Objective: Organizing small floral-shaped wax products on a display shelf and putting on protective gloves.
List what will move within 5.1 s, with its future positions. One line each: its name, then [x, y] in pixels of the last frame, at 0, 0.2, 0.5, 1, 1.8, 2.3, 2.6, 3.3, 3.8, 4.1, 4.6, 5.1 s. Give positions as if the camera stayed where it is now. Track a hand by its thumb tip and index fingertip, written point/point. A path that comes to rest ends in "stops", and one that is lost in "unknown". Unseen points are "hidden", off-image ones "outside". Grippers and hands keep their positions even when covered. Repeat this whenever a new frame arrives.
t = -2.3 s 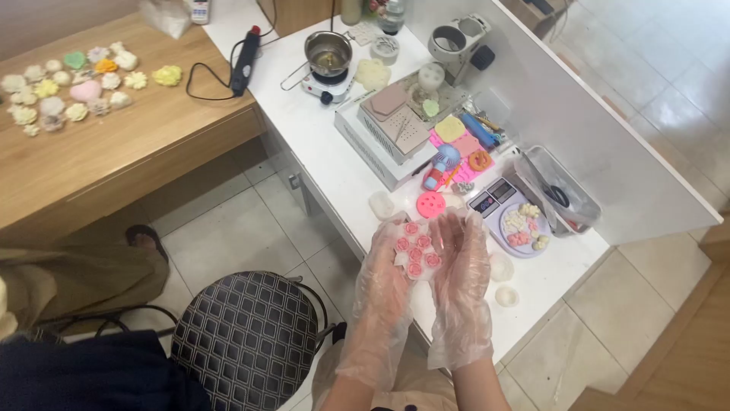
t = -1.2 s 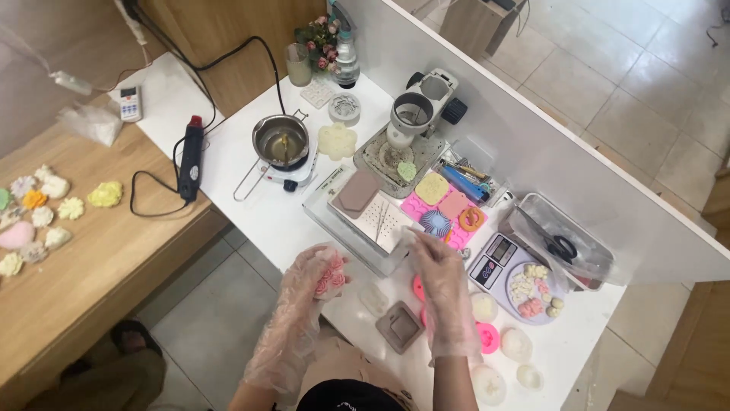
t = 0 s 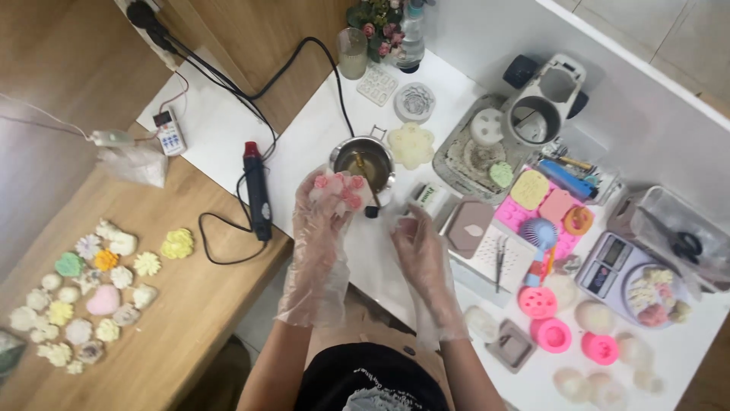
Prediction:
translucent silicone mold with pink wax roses: [339, 191] [325, 177] [317, 169] [309, 169] [323, 162] [330, 160] [332, 159] [327, 158] [318, 157] [318, 154] [324, 161] [329, 163]
small gold spoon: [366, 177] [366, 177] [366, 177] [384, 175] [383, 176] [378, 170] [376, 169] [395, 178] [388, 190] [389, 192] [397, 176] [383, 177]
left hand: [335, 190]/[319, 171] [321, 179]/[304, 160] [314, 165]/[305, 151] [309, 163]/[298, 150] [322, 155]/[314, 142] [331, 153]/[322, 140] [333, 155]/[324, 140] [325, 153]/[316, 137] [317, 155]/[307, 139] [317, 154]/[306, 137] [323, 158]/[313, 144] [327, 160]/[318, 143]
right hand: [394, 229]/[411, 206] [382, 203]/[407, 190] [391, 180]/[396, 181] [410, 171]/[401, 174] [429, 179]/[415, 182] [419, 172]/[405, 176] [408, 174]/[399, 177] [423, 178]/[411, 180] [415, 185]/[405, 190] [415, 185]/[406, 189] [435, 173]/[419, 176] [407, 172]/[399, 175]

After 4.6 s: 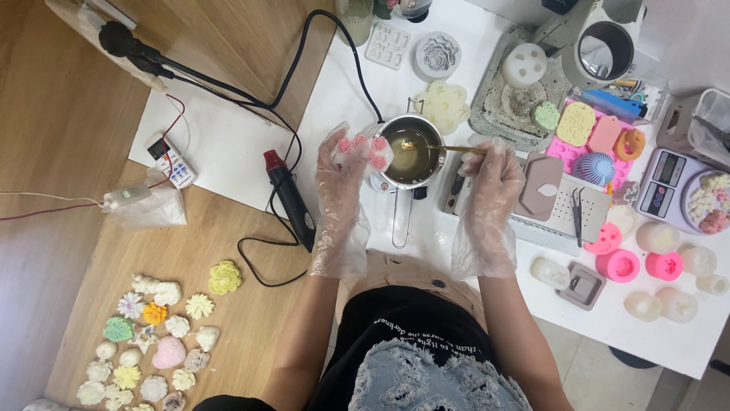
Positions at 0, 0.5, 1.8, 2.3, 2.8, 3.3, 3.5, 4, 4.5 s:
translucent silicone mold with pink wax roses: [365, 150] [371, 152] [433, 146] [488, 142] [480, 128] [451, 121] [434, 121] [423, 123] [417, 125]
small gold spoon: [441, 147] [433, 154] [435, 166] stops
left hand: [366, 148]/[345, 131] [372, 150]/[351, 130] [434, 142]/[411, 118] [497, 138]/[466, 113] [490, 124]/[461, 98] [456, 116]/[432, 92] [439, 116]/[414, 93] [427, 116]/[402, 94] [423, 122]/[396, 99]
right hand: [498, 142]/[477, 147] [479, 152]/[465, 154] [560, 202]/[576, 186] [552, 194]/[562, 184] [559, 180]/[558, 169] [543, 159]/[540, 144] [529, 147]/[521, 141] [520, 149]/[515, 135] [498, 152]/[504, 128]

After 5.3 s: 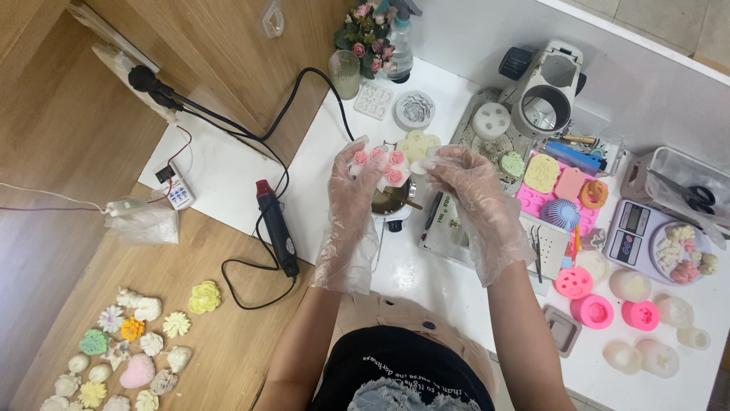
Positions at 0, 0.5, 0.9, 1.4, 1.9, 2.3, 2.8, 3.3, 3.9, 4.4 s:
translucent silicone mold with pink wax roses: [381, 164] [384, 168] [385, 170] [389, 168] [391, 171] [400, 173] [403, 176] [402, 169] [400, 158] [404, 161]
left hand: [381, 159]/[364, 143] [385, 162]/[370, 145] [387, 165]/[373, 147] [390, 162]/[376, 145] [392, 164]/[380, 147] [401, 170]/[392, 148] [406, 175]/[397, 150] [405, 159]/[396, 143] [392, 142]/[375, 129] [400, 156]/[385, 143]
right hand: [434, 164]/[439, 154] [427, 169]/[436, 155] [427, 171]/[436, 157] [422, 172]/[427, 159] [419, 175]/[423, 164] [422, 181]/[423, 170] [424, 184]/[420, 175] [425, 180]/[418, 165] [418, 165]/[415, 151] [424, 169]/[420, 156]

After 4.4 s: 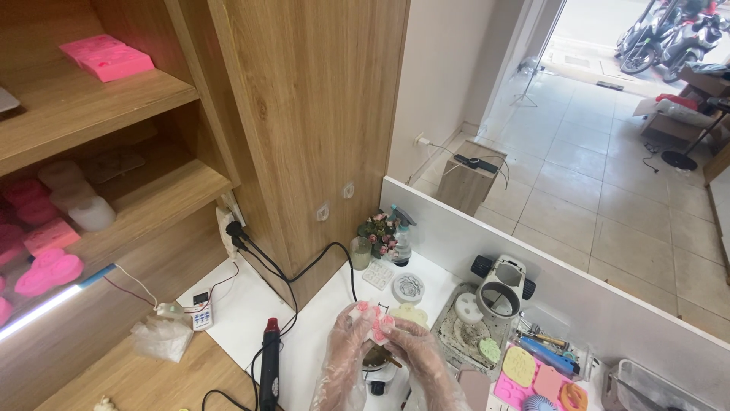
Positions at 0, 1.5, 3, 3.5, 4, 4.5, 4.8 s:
translucent silicone mold with pink wax roses: [374, 322] [363, 330] [359, 328] [364, 332] [365, 333] [372, 303] [404, 283]
left hand: [367, 313]/[360, 306] [354, 324]/[352, 315] [324, 318]/[349, 309] [339, 321]/[356, 315] [344, 326]/[354, 315] [334, 321]/[347, 308] [334, 315]/[355, 300]
right hand: [391, 331]/[390, 321] [380, 334]/[373, 338] [377, 338]/[371, 338] [380, 340]/[376, 344] [380, 341]/[375, 343] [387, 322]/[383, 322] [417, 307]/[411, 304]

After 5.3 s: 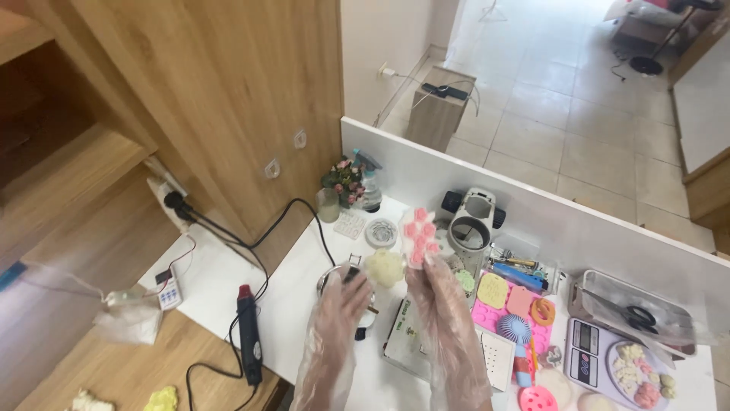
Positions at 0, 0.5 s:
translucent silicone mold with pink wax roses: [420, 237] [431, 347]
left hand: [331, 279]/[347, 269] [365, 310]/[355, 295]
right hand: [436, 262]/[425, 256] [448, 365]/[436, 368]

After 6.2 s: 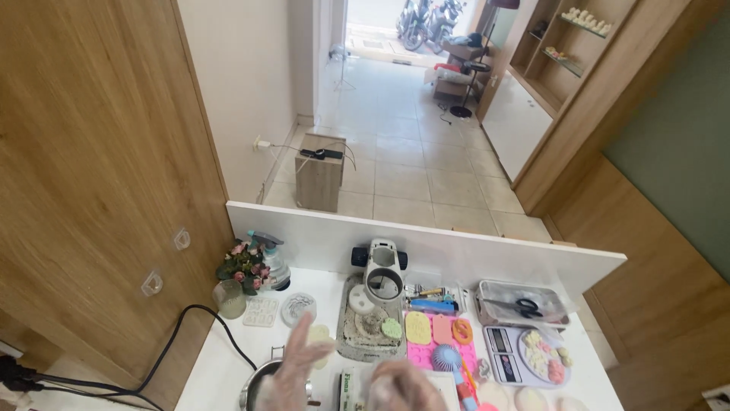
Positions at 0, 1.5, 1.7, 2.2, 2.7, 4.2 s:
left hand: [280, 363]/[322, 350] [527, 404]/[526, 394] outside outside outside outside

